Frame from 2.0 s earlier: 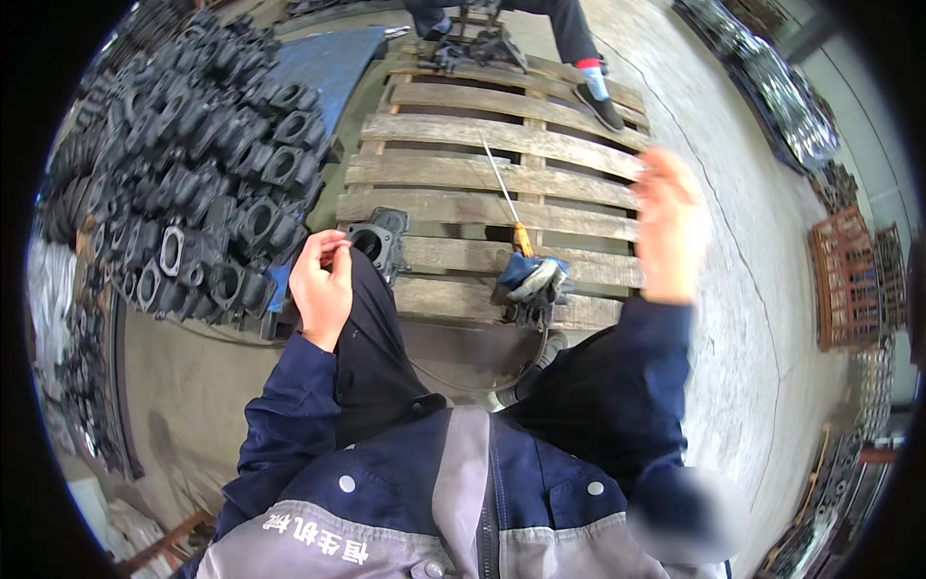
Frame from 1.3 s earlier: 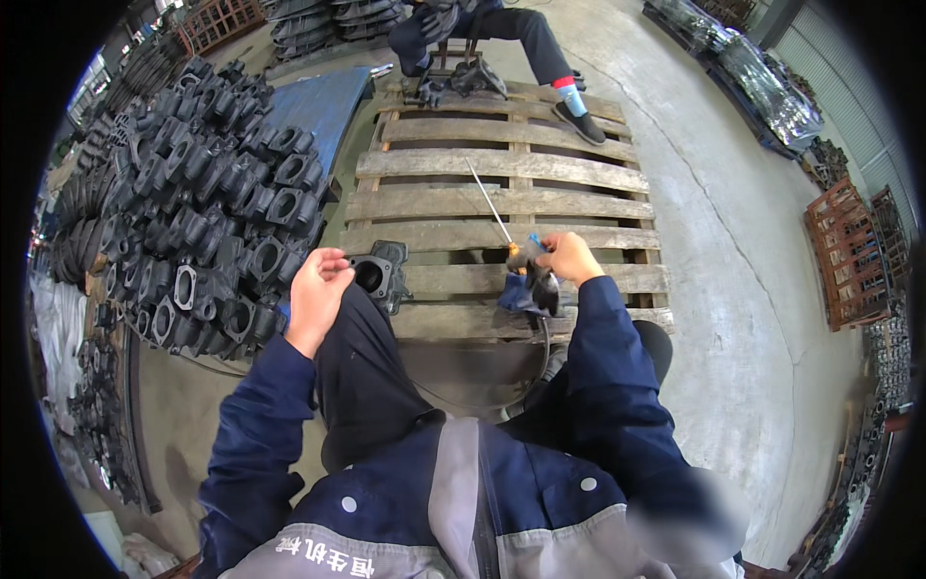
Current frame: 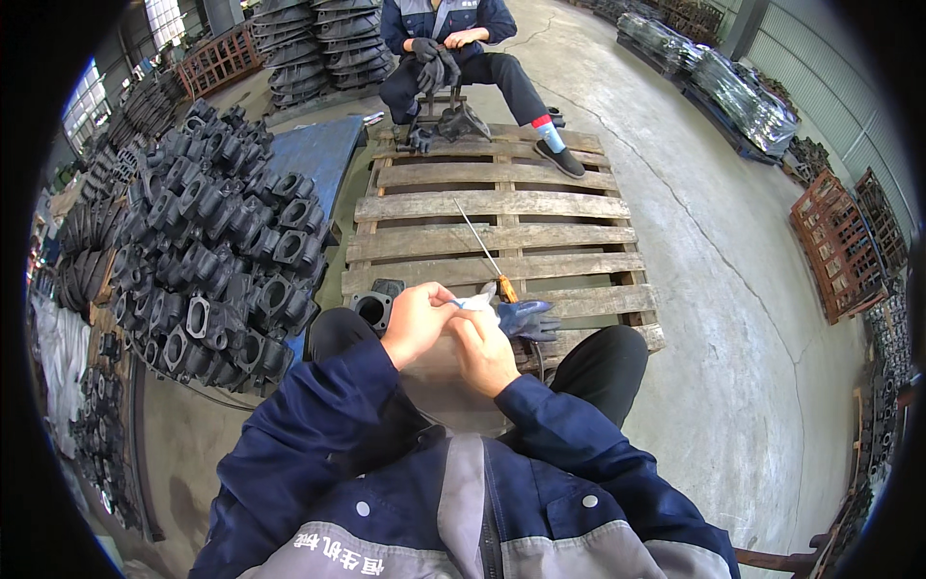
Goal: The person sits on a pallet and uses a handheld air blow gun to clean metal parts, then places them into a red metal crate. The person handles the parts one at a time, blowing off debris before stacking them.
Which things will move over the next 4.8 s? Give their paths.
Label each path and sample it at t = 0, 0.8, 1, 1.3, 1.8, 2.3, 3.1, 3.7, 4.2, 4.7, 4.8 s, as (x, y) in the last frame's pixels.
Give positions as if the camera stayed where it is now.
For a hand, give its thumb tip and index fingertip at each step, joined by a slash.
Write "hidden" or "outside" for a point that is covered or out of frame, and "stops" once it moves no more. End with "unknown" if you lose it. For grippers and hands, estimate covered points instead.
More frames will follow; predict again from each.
left hand: (451, 307)/(450, 303) (487, 355)/(480, 345) (456, 383)/(456, 372) (440, 408)/(443, 393) (475, 349)/(479, 350) (479, 366)/(478, 365) (486, 387)/(484, 385) (493, 372)/(489, 376) (480, 346)/(479, 351) (322, 539)/(334, 508) (319, 543)/(335, 510)
right hand: (459, 338)/(449, 322) (471, 328)/(463, 311) (448, 344)/(430, 334) (426, 368)/(403, 357) (461, 330)/(453, 328) (468, 329)/(448, 334) (454, 364)/(447, 353) (517, 315)/(518, 334) (524, 311)/(526, 318) (556, 231)/(546, 228) (549, 227)/(536, 224)

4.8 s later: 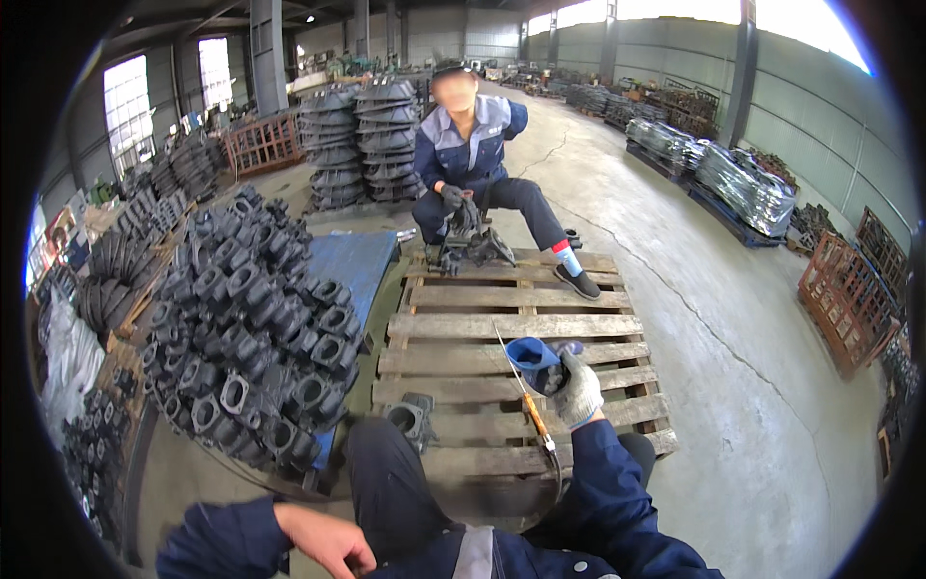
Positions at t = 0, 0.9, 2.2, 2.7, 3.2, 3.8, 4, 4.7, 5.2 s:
left hand: outside (499, 417)/(486, 416) (498, 436)/(502, 448) (488, 423)/(493, 439) (467, 426)/(470, 418) (421, 304)/(451, 302) (411, 284)/(453, 290) (402, 215)/(431, 202) (480, 394)/(475, 380)
right hand: (568, 352)/(557, 350) (521, 396)/(516, 409) (491, 454)/(495, 454) (489, 446)/(490, 446) (480, 447)/(484, 448) (394, 513)/(387, 503) (374, 563)/(355, 546) (408, 535)/(397, 524) (473, 437)/(485, 435)

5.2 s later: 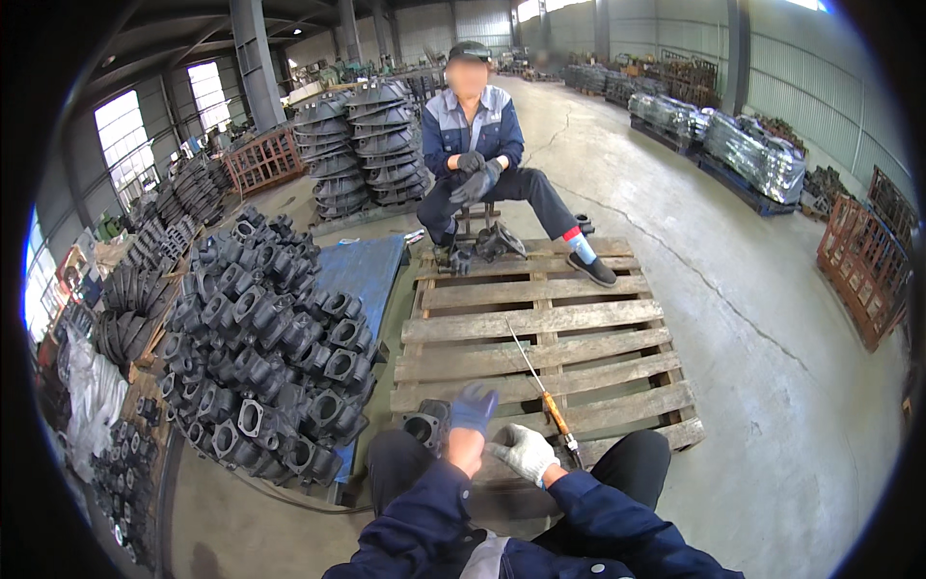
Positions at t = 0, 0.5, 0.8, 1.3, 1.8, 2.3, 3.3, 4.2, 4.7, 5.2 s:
orange air blow gun: (554, 413) (554, 413) (554, 413) (554, 413) (554, 413) (554, 413) (556, 407) (514, 380) (495, 399) (474, 455)
left hand: (492, 403)/(487, 388) (498, 423)/(499, 413) (500, 427)/(496, 423) (482, 430)/(481, 420) (487, 430)/(494, 428) (427, 378)/(439, 367) (449, 391)/(460, 386) (431, 387)/(454, 374) (414, 391)/(433, 398) (434, 400)/(450, 404)
right hand: (487, 447)/(501, 443) (498, 455)/(503, 457) (493, 463)/(499, 464) (487, 482)/(493, 481) (484, 487)/(491, 485) (500, 475)/(514, 446) (570, 436)/(572, 440) (581, 409)/(569, 388) (550, 449)/(550, 429) (497, 480)/(498, 479)

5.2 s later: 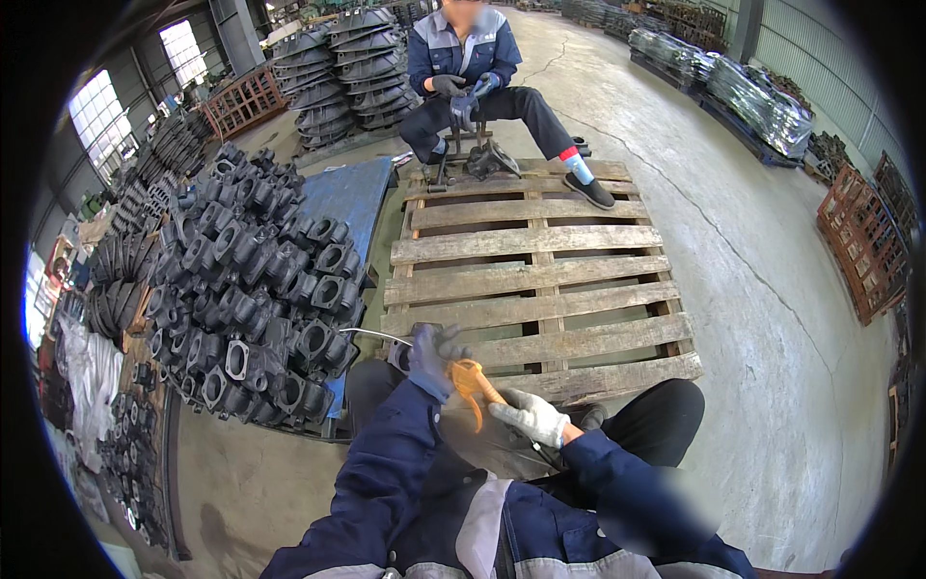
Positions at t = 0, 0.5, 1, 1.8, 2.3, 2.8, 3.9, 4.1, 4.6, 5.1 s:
orange air blow gun: (470, 381) (488, 367) (609, 297) (649, 272) (547, 333) (541, 375) (553, 365) (555, 382) (548, 394) (542, 394)
left hand: (426, 322)/(443, 326) (401, 318)/(426, 314) (470, 337)/(473, 338) (517, 396)/(510, 399) (427, 370)/(438, 380) (404, 363)/(417, 379) (400, 358)/(411, 366) (397, 353)/(415, 358) (398, 353)/(408, 356) (396, 353)/(408, 356)
right hand: (495, 409)/(496, 407) (487, 394)/(486, 401) (595, 319)/(596, 301) (633, 303)/(635, 310) (549, 345)/(534, 356) (537, 397)/(546, 403) (544, 390)/(552, 403) (545, 405)/(554, 417) (541, 420)/(548, 430) (536, 418)/(542, 428)

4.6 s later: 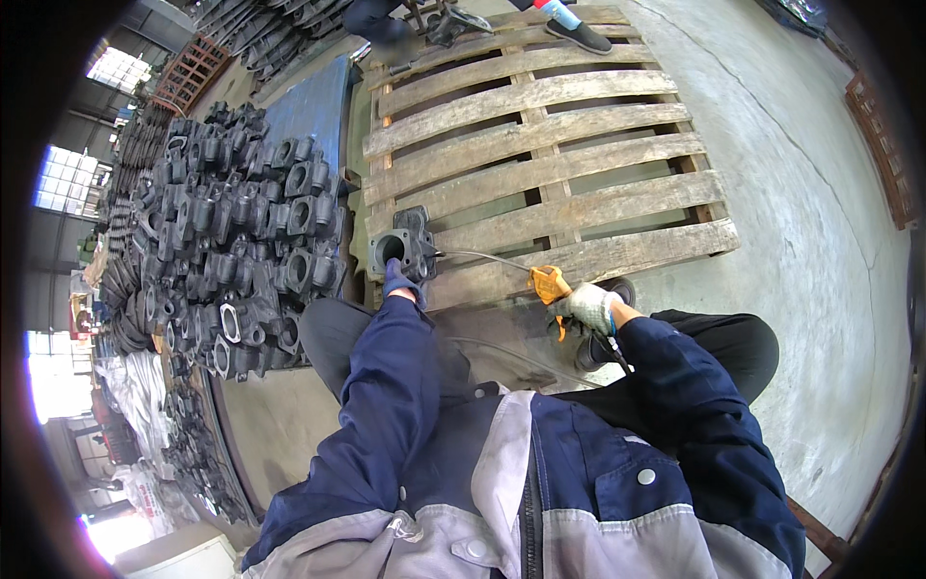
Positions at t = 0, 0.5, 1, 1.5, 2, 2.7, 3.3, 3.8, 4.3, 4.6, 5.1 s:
orange air blow gun: (550, 285) (545, 284) (543, 283) (632, 147) (561, 163) (567, 186) (566, 185) (560, 185) (557, 191) (556, 194) (555, 200)
left hand: (390, 255)/(404, 254) (389, 256)/(404, 254) (392, 257)/(415, 254) (397, 257)/(419, 261) stops
right hand: (551, 312)/(561, 323) (545, 310)/(555, 320) (544, 308)/(558, 316) (611, 199)/(600, 198) (582, 175)/(548, 196) (567, 225)/(553, 227) (558, 223)/(554, 228) (553, 222)/(552, 229) (548, 226)/(548, 232) (551, 231)/(550, 236) (548, 234)/(546, 235)

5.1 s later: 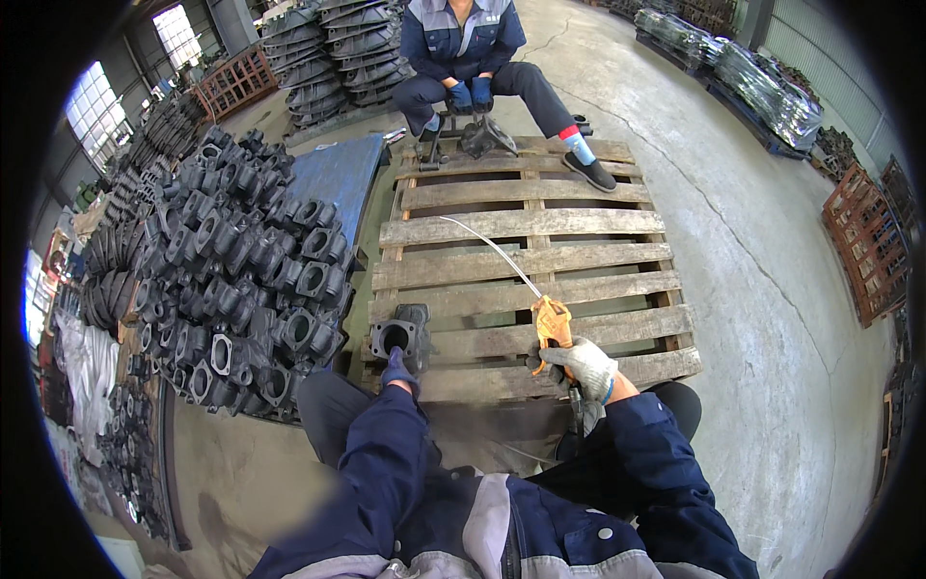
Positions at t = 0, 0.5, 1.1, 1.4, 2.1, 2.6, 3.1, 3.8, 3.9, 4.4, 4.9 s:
orange air blow gun: (553, 324) (550, 324) (550, 324) (549, 329) (564, 303) (541, 336) (534, 339) (519, 331) (522, 327) (526, 330) (527, 333)
dark metal casting with square flange: (399, 337) (400, 336) (399, 337) (399, 337) (387, 295) (407, 290) (414, 287) stops
left hand: (391, 344)/(405, 356) (392, 344)/(404, 360) (390, 341)/(409, 348) (392, 342)/(400, 348) (376, 286)/(363, 285) (400, 286)/(382, 275) (411, 289)/(393, 280) stops
right hand: (543, 352)/(539, 353) (542, 352)/(542, 361) (544, 359)/(547, 363) (539, 360)/(542, 365) (553, 335)/(555, 347) (537, 363)/(538, 375) (528, 368)/(530, 378) (528, 314)/(511, 348) (531, 312)/(516, 348) (539, 313)/(521, 341) (540, 318)/(517, 344)

